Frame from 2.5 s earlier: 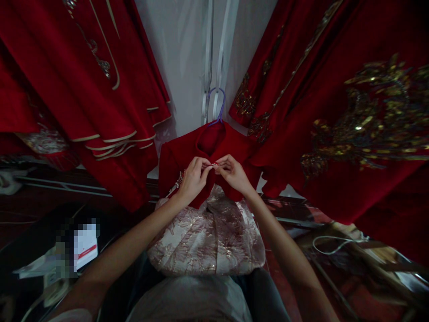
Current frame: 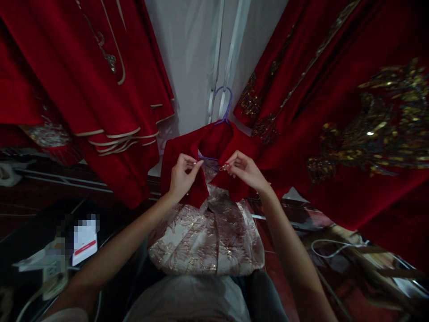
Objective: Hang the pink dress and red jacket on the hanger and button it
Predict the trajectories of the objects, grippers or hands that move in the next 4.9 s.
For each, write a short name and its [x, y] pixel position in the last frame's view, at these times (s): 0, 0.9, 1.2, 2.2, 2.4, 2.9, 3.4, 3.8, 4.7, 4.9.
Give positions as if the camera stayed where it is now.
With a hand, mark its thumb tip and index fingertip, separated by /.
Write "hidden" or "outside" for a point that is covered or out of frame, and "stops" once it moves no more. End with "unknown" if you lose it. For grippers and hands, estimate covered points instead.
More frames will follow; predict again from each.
left hand: [201, 164]/[195, 162] [210, 166]/[209, 160] [210, 166]/[209, 160] [208, 165]/[210, 162] [208, 166]/[211, 162] [210, 182]/[213, 179] [212, 189]/[215, 183] [220, 188]/[217, 190] [189, 176]/[186, 172] [190, 175]/[190, 171]
right hand: [227, 168]/[230, 165] [214, 163]/[217, 161] [212, 163]/[216, 161] [212, 164]/[217, 160] [212, 166]/[216, 159] [224, 180]/[224, 176] [223, 179]/[223, 178] [227, 186]/[231, 184] [211, 186]/[214, 183] [208, 186]/[211, 185]

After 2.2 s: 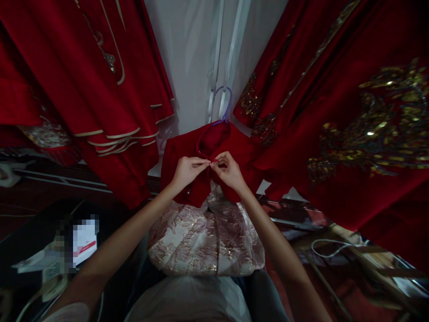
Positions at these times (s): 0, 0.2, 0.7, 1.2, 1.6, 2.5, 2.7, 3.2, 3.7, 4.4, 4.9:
left hand: [209, 165]/[210, 163] [208, 166]/[211, 162] [210, 182]/[213, 179] [212, 189]/[215, 183] [221, 188]/[218, 190] [189, 176]/[186, 172] [190, 175]/[190, 171] [190, 179]/[189, 173] [189, 179]/[189, 174] [189, 197]/[191, 195] [187, 199]/[191, 194]
right hand: [212, 164]/[217, 160] [212, 167]/[216, 159] [224, 180]/[224, 176] [223, 180]/[223, 179] [227, 187]/[231, 185] [211, 186]/[214, 183] [208, 186]/[211, 186] [194, 177]/[197, 177] [192, 175]/[196, 176] [220, 188]/[217, 187] [215, 196]/[216, 191]

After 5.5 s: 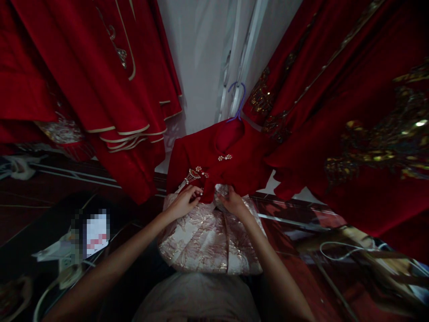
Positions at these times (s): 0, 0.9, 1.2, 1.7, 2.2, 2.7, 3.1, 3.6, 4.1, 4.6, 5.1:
right hand: [219, 194]/[225, 187] [221, 185]/[227, 187] [209, 200]/[214, 199] [204, 202]/[208, 202] [207, 197]/[210, 199] [206, 198]/[210, 199] [206, 196]/[210, 198] [206, 195]/[210, 198] [205, 195]/[209, 199] [204, 195]/[207, 197] [203, 192]/[207, 195]

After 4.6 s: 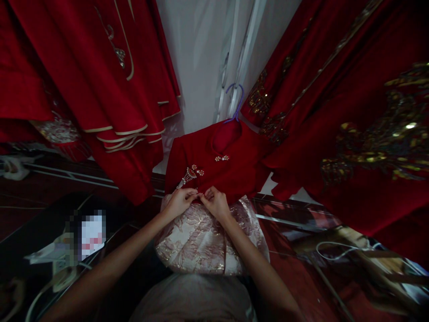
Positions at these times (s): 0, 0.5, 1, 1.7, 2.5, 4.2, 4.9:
left hand: [198, 196]/[200, 195] [197, 196]/[199, 195] [194, 188]/[195, 184] [200, 197]/[199, 198] [203, 171]/[204, 171] [200, 174]/[198, 172] [203, 166]/[206, 165]
right hand: [202, 195]/[205, 198] [201, 193]/[205, 196] [215, 191]/[216, 188] [204, 199]/[207, 198] [220, 204]/[221, 203] [216, 205]/[218, 204] [216, 206]/[217, 205]

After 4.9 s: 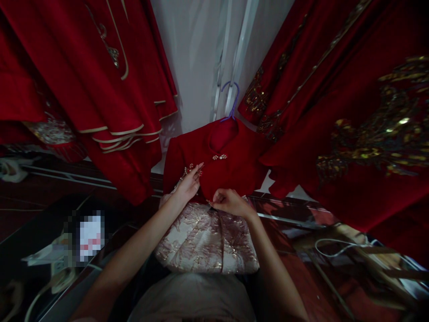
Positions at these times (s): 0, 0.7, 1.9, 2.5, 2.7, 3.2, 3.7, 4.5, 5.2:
red jacket: [217, 165] [216, 165] [218, 162] [217, 164] [218, 163] [219, 164] [220, 165] [220, 167] [223, 145]
left hand: [199, 166]/[202, 164] [189, 168]/[186, 172] [216, 193]/[221, 182] [211, 174]/[207, 161] [215, 164]/[217, 157] [223, 161]/[223, 159] [222, 160]/[225, 163] [227, 161]/[225, 160] [192, 156]/[181, 144]
right hand: [212, 205]/[214, 204] [211, 209]/[212, 207] [203, 174]/[215, 160] [221, 179]/[223, 170] [221, 178]/[225, 167] [224, 181]/[226, 169] [228, 179]/[227, 169] [237, 167]/[235, 158] [240, 153]/[261, 144]

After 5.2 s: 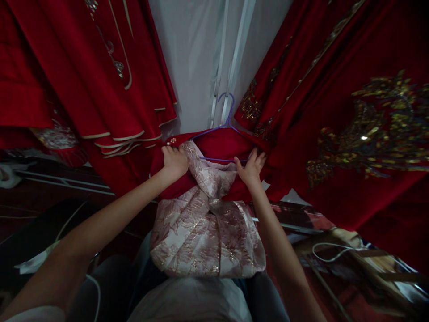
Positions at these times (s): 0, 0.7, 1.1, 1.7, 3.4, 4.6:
red jacket: [220, 150] [221, 152] [178, 180] stops
pink brocade dress: [208, 225] [203, 219] [201, 219] [210, 223] [225, 223] [218, 217]
left hand: [190, 160]/[180, 149] [190, 160]/[181, 144] [187, 144]/[189, 142] [183, 172]/[184, 174] [203, 163]/[204, 164] [169, 142]/[170, 144]
right hand: [236, 158]/[256, 149] [250, 153]/[262, 156] [266, 151]/[264, 153] [269, 175]/[268, 176] [257, 148]/[254, 151] [259, 144]/[259, 149]

